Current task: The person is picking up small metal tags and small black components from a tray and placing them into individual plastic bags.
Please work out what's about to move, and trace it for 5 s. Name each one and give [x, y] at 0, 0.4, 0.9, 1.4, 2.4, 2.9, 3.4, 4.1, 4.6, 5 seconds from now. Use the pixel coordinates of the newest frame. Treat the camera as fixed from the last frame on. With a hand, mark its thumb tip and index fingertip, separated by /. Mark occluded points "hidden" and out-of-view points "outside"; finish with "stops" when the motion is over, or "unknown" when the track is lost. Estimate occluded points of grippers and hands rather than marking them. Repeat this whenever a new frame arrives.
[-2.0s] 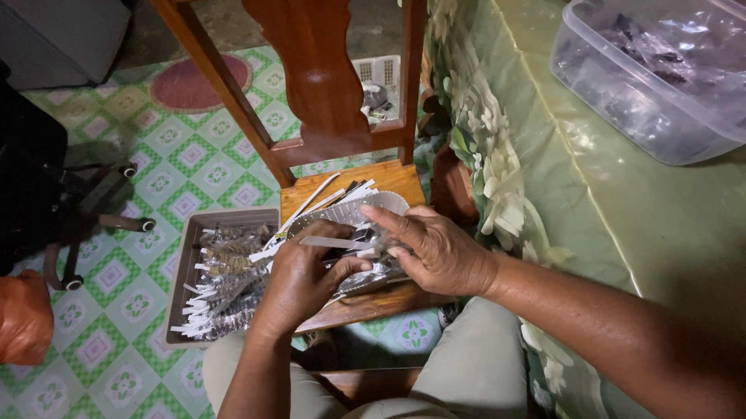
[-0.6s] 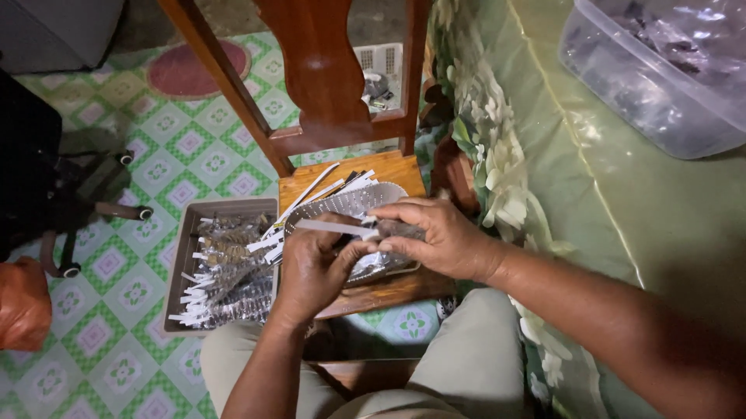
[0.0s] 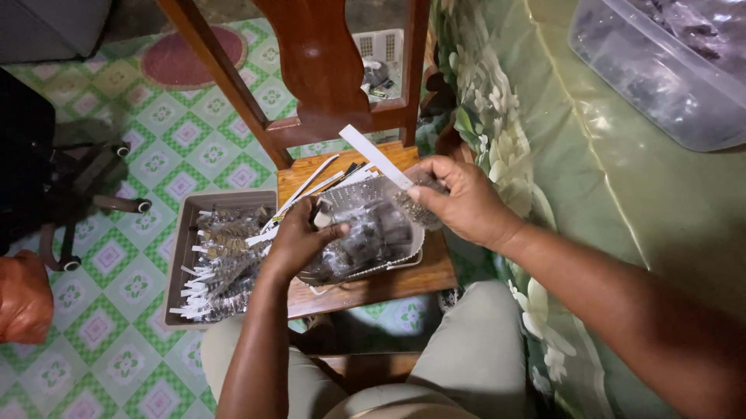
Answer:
white strip with small plastic packets: [408, 192] [408, 194] [407, 193] [409, 189] [413, 184] [413, 185] [399, 197] [387, 208] [378, 211] [375, 213]
small black and white stapler: [319, 218] [332, 223] [343, 229] [338, 203] [367, 207] [361, 213] [354, 219] [337, 229] [325, 232] [316, 219]
left hand: [345, 232]/[327, 215] [336, 255]/[324, 251] [341, 245]/[332, 241] [356, 210]/[346, 195] [361, 218]/[364, 212] [365, 225]/[362, 212] [387, 238]/[378, 206] [374, 236]/[362, 211] [363, 226]/[348, 206] [358, 214]/[339, 198]
right hand: [413, 189]/[406, 172] [410, 191]/[403, 174] [409, 189]/[403, 174] [413, 185]/[406, 170] [413, 180]/[408, 164] [416, 182]/[410, 160] [416, 210]/[401, 205] [395, 218]/[390, 217] [398, 212]/[377, 201] [400, 223]/[373, 183]

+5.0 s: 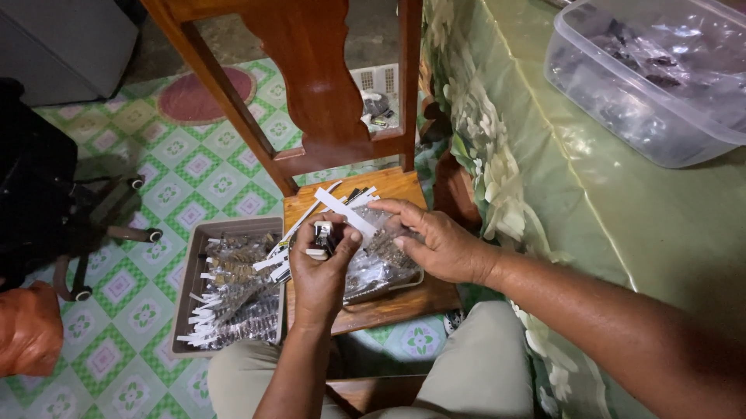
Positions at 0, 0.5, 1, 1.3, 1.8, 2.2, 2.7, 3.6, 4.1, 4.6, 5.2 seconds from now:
white strip with small plastic packets: [375, 232] [377, 233] [378, 229] [378, 230] [378, 234] [380, 236] [380, 236] [381, 237] [378, 240] [373, 247] [382, 248]
small black and white stapler: [321, 239] [319, 240] [328, 245] [324, 240] [326, 246] [333, 248] [331, 245] [338, 249] [344, 249] [356, 246] [362, 247]
left hand: [359, 233]/[342, 219] [356, 230]/[334, 218] [363, 230]/[340, 219] [365, 231]/[341, 218] [365, 235]/[334, 225] [367, 234]/[339, 227] [370, 235]/[341, 221] [356, 266]/[342, 230] [362, 258]/[345, 235] [370, 259]/[354, 249] [373, 261]/[362, 261]
right hand: [399, 241]/[373, 204] [395, 245]/[370, 189] [391, 238]/[375, 193] [389, 236]/[369, 188] [388, 242]/[377, 215] [388, 243]/[385, 234] [389, 239]/[382, 235] [396, 234]/[393, 234] [393, 240]/[392, 239] [390, 249]/[386, 246] [381, 263]/[371, 229]

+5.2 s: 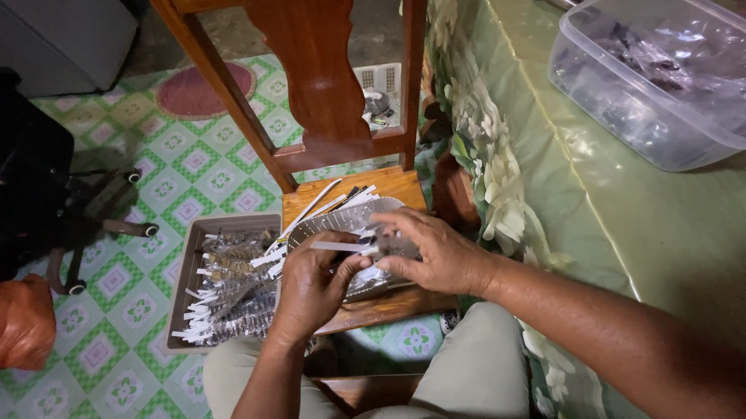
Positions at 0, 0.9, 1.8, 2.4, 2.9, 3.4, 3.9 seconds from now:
white strip with small plastic packets: [382, 246] [397, 234] [408, 244] [346, 249] stops
small black and white stapler: [362, 244] [337, 230] [366, 271] [290, 257] [293, 256] [323, 273] [326, 284]
left hand: [373, 259]/[363, 258] [342, 246]/[338, 236] [404, 272]/[391, 267] [319, 243]/[315, 253] [326, 241]/[329, 247] [366, 285]/[336, 233] [373, 289]/[323, 237]
right hand: [381, 261]/[372, 226] [401, 233]/[392, 220] [403, 203]/[409, 180] [395, 279]/[367, 208] [392, 270]/[362, 224] [379, 278]/[368, 219] [377, 283]/[370, 213]

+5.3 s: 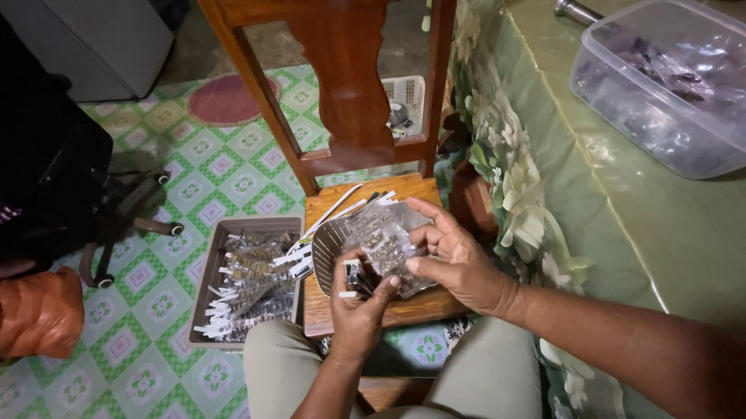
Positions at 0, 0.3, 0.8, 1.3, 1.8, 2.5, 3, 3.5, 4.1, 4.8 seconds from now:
left hand: [395, 280]/[371, 254] [401, 286]/[376, 256] [387, 276]/[369, 255] [402, 285]/[383, 262] [380, 276]/[368, 250] [399, 282]/[375, 256] [386, 283]/[364, 247] [391, 276]/[363, 249] [399, 286]/[370, 254] [392, 273]/[362, 248]

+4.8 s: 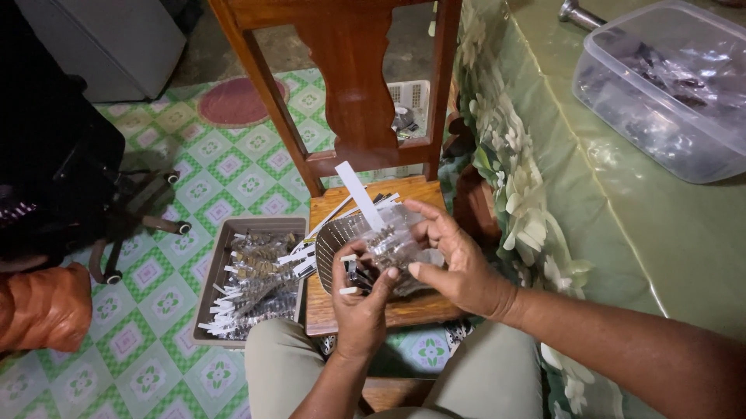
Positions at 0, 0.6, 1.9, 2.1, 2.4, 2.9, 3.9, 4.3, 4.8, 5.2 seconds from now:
white strip with small plastic packets: [389, 236] [403, 245] [443, 206] [443, 208] [440, 209] [435, 219] [435, 227] [436, 226] [421, 232] [420, 233]
small black and white stapler: [353, 275] [358, 278] hidden hidden [357, 236] [353, 231] [344, 219] [352, 232] [373, 220] [374, 219]
left hand: [395, 271]/[366, 245] [397, 284]/[369, 247] [357, 246]/[351, 240] [364, 253]/[354, 249] [374, 243]/[362, 235] [384, 236]/[380, 230] [374, 220]/[367, 214] [371, 237]/[365, 233] [408, 222]/[403, 218] [405, 218]/[399, 215]
right hand: [412, 266]/[406, 203] [413, 257]/[408, 200] [445, 195]/[447, 187] [442, 198]/[443, 190] [442, 197]/[441, 189] [434, 204]/[432, 193] [434, 209]/[428, 200] [435, 210]/[428, 201] [423, 223]/[415, 212] [426, 223]/[412, 213]

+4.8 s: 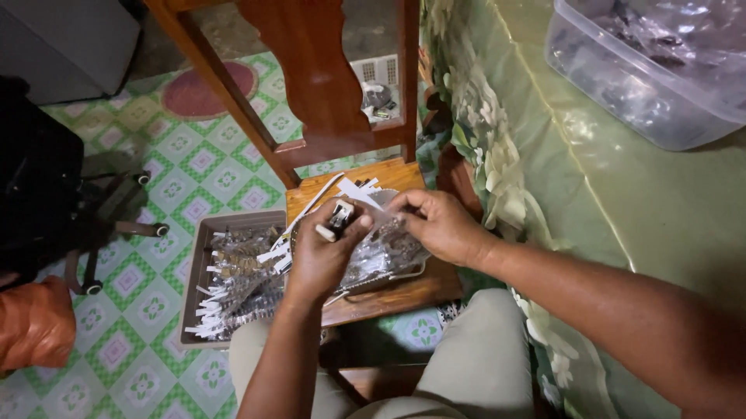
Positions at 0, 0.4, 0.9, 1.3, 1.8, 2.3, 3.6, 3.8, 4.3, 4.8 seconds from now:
white strip with small plastic packets: [390, 227] [389, 228] [387, 230] [387, 228] [383, 228] [382, 230] [373, 230] [371, 234] [371, 242] [376, 245]
small black and white stapler: [336, 220] [338, 218] [337, 227] [337, 231] [332, 233] [327, 232] [328, 239] [334, 243] [353, 238] [357, 240]
left hand: [374, 219]/[369, 215] [371, 215]/[365, 211] [366, 218]/[359, 215] [365, 221]/[357, 215] [366, 219]/[360, 217] [364, 218]/[354, 215] [345, 256]/[328, 227] [349, 258]/[329, 230] [366, 259]/[347, 237] [365, 257]/[350, 241]
right hand: [393, 216]/[384, 205] [395, 217]/[380, 207] [393, 211]/[379, 208] [384, 225]/[382, 214] [380, 229]/[379, 220] [383, 226]/[380, 218] [387, 226]/[384, 221] [385, 233]/[381, 230] [381, 243]/[376, 239] [376, 256]/[372, 228]

